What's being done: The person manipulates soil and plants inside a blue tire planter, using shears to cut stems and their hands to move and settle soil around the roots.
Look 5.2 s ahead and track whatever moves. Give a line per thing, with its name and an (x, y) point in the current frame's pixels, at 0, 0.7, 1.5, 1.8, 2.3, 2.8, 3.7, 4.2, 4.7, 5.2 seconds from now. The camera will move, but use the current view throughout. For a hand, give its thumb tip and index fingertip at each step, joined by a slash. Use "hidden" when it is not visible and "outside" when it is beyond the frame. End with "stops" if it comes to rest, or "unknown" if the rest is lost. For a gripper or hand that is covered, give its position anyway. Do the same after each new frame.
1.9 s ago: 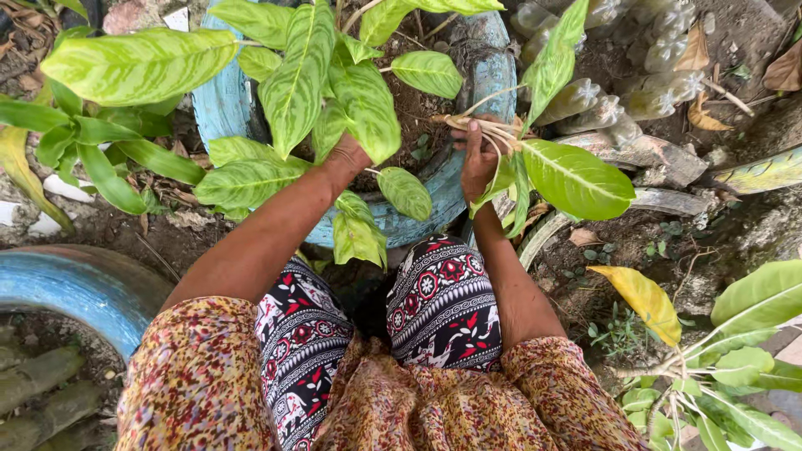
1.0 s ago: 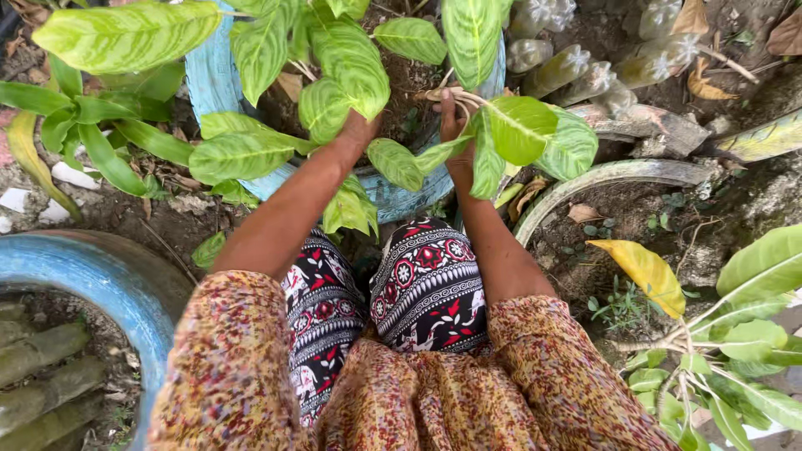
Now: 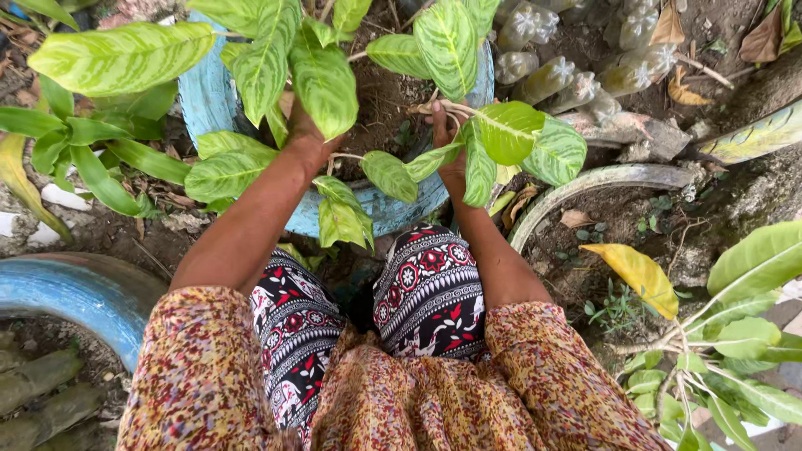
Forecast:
leafy green plant cutting: (477, 114) (482, 107) (482, 102) (475, 98) (466, 109) (479, 106) (476, 116) (476, 126) (470, 124) (473, 136)
left hand: (312, 79)/(331, 70) (309, 55)/(327, 40) (316, 54)/(335, 44) (345, 58)/(347, 50) (356, 59)/(361, 57) (325, 65)/(333, 67) (342, 64)/(349, 67) (332, 64)/(339, 78) (368, 78)/(369, 92) (384, 135)/(372, 128)
right hand: (436, 122)/(433, 102) (440, 106)/(448, 96) (441, 108)/(447, 94) (435, 113)/(440, 91) (437, 120)/(434, 96) (435, 126)/(439, 106) (432, 122)/(443, 100) (437, 138)/(436, 120) (436, 126)/(442, 113) (437, 122)/(430, 124)

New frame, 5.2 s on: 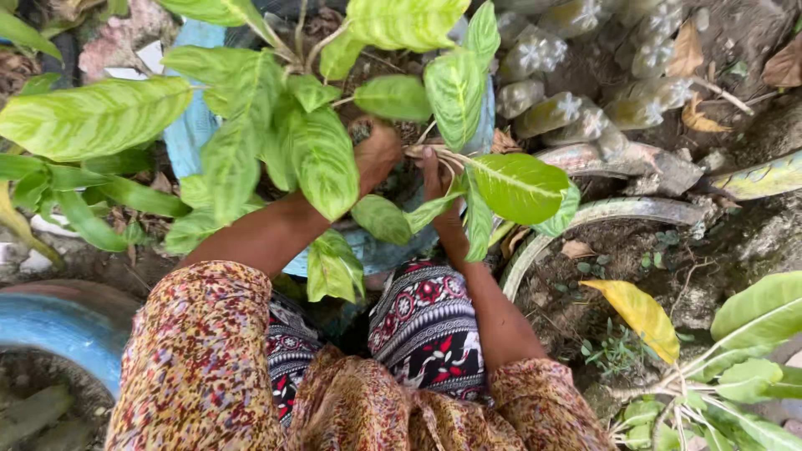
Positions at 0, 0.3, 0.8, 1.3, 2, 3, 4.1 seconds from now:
leafy green plant cutting: (466, 160) (462, 162) (474, 156) (477, 133) (469, 125) (474, 133) (472, 136)
knife with a gray wrapped handle: hidden (352, 139) (364, 173) (355, 182) (343, 194) (381, 202) (353, 186)
left hand: (377, 153)/(365, 146) (374, 154)/(358, 145) (363, 160)/(354, 149) (350, 142)/(345, 127) (348, 174)/(353, 179) (362, 164)/(376, 171) (350, 156)/(357, 169)
right hand: (429, 147)/(422, 148) (423, 162)/(425, 148) (427, 153)/(426, 142) (437, 131)/(440, 125) (431, 125)/(432, 122) stops

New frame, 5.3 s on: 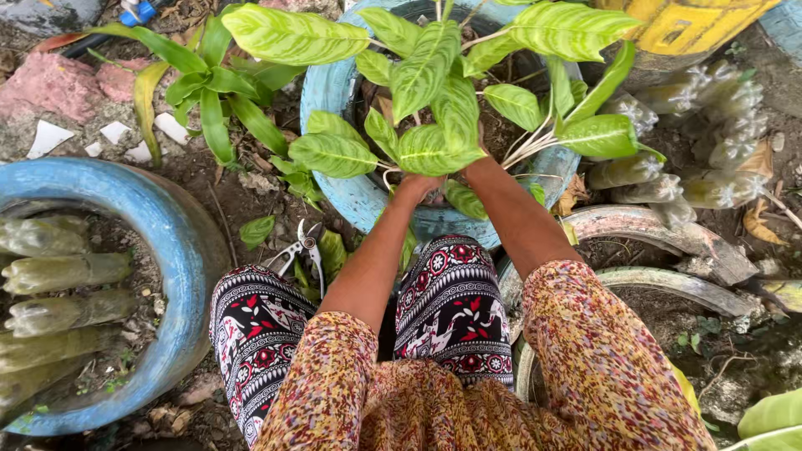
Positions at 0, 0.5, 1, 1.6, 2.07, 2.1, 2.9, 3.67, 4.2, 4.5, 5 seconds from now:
leafy green plant cutting: (551, 138) (551, 138) (551, 138) (549, 145) (552, 146) (554, 146) (598, 188) (550, 131) (473, 124) (468, 121) (459, 108)
left hand: (454, 164)/(457, 168) (436, 172)/(440, 171) (442, 148)/(441, 147) (430, 122)/(440, 110) (427, 94)/(447, 87) (427, 94)/(448, 87) (444, 115)/(448, 94) (446, 164)/(454, 141) (442, 173)/(452, 151) (437, 162)/(442, 144) (415, 152)/(414, 149)
right hand: (433, 134)/(435, 122) (480, 141)/(484, 126) (549, 176)/(561, 164) (512, 157)/(534, 165) (531, 162)/(532, 161) (533, 160)/(533, 160) (551, 180)/(567, 173) (495, 142)/(502, 137) (469, 134)/(476, 123) (466, 138)/(471, 127) (468, 118)/(476, 107)

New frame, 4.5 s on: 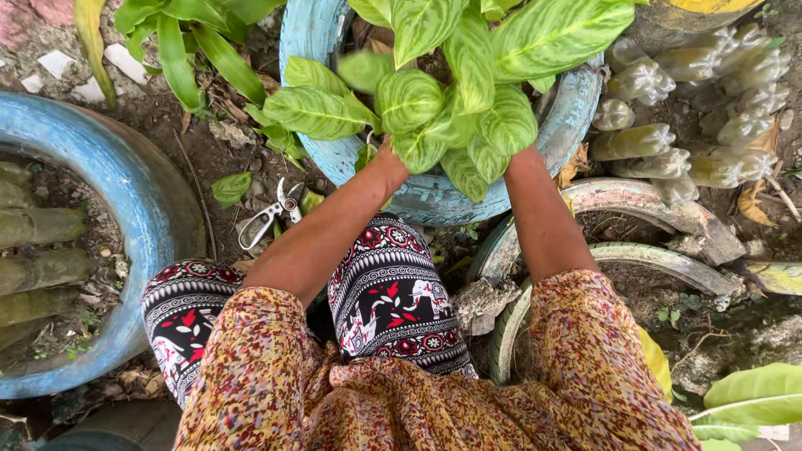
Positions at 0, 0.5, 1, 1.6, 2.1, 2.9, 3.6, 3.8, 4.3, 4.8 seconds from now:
leafy green plant cutting: (470, 88) (462, 72) (470, 76) (467, 79) (473, 76) (467, 76) (487, 75) (481, 76) (483, 71) (476, 80)
left hand: (434, 131)/(440, 112) (413, 119)/(412, 115) (439, 117)/(437, 110) (446, 124)/(443, 111) (418, 113)/(417, 96) (427, 120)/(421, 116) (417, 123)/(415, 116) (424, 136)/(423, 132) (435, 125)/(433, 117) (422, 137)/(419, 127)
right hand: (466, 106)/(472, 94) (470, 84)/(479, 72) (470, 76)/(478, 61) (472, 77)/(479, 61) (470, 83)/(475, 68) (476, 87)/(482, 68) (498, 77)/(503, 57) (498, 100)/(493, 82) (486, 123)/(479, 99) (478, 105)/(479, 88)

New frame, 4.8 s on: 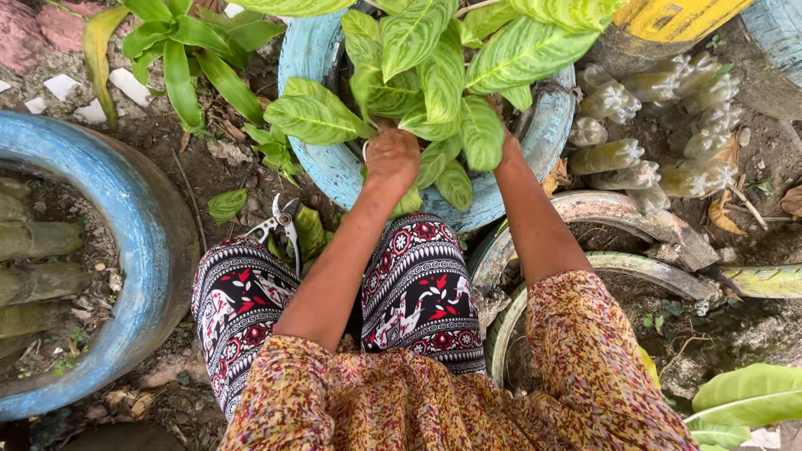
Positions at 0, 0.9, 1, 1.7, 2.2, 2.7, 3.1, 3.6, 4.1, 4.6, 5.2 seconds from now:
knife with a gray wrapped handle: hidden (384, 155) (370, 158) (312, 186) (280, 179) (299, 169) (321, 151) (325, 163) stops
left hand: (407, 141)/(404, 133) (366, 169)/(366, 155) (355, 178)/(353, 162) (293, 204)/(299, 189) (275, 193)/(277, 184) (299, 174)/(286, 168) (326, 167)/(311, 148) (410, 195)/(404, 201) (420, 124)/(423, 102) (446, 126)/(448, 100) (441, 120)/(442, 99)
right hand: (459, 113)/(460, 96) (457, 103)/(466, 87) (445, 114)/(452, 96) (445, 119)/(453, 104) (440, 123)/(449, 106) (449, 118)/(454, 103) (456, 117)/(453, 103) (441, 141)/(450, 135) (456, 158)/(455, 148) (484, 141)/(482, 128) (478, 113)/(478, 103)

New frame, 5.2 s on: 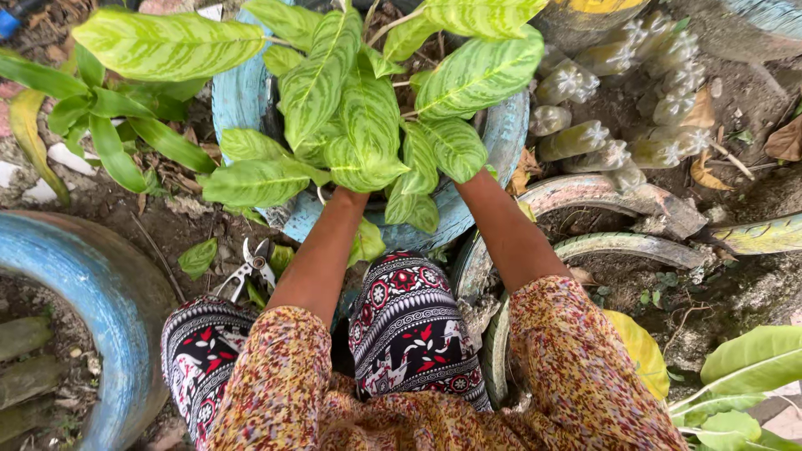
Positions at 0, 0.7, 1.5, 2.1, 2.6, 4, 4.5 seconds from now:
knife with a gray wrapped handle: (279, 213) (279, 213) (279, 213) (249, 179) (275, 165) hidden hidden
left hand: (390, 142)/(387, 121) (398, 151)/(394, 139) (315, 176)/(313, 191) (253, 224)/(246, 222) (282, 190)/(254, 157) (295, 184)/(300, 182) (290, 189)/(293, 188)
right hand: (428, 126)/(426, 115) (431, 136)/(428, 125) (374, 180)/(363, 171) (326, 155)/(335, 142) (308, 163)/(301, 173) (357, 109)/(355, 116) (358, 114)/(359, 124)

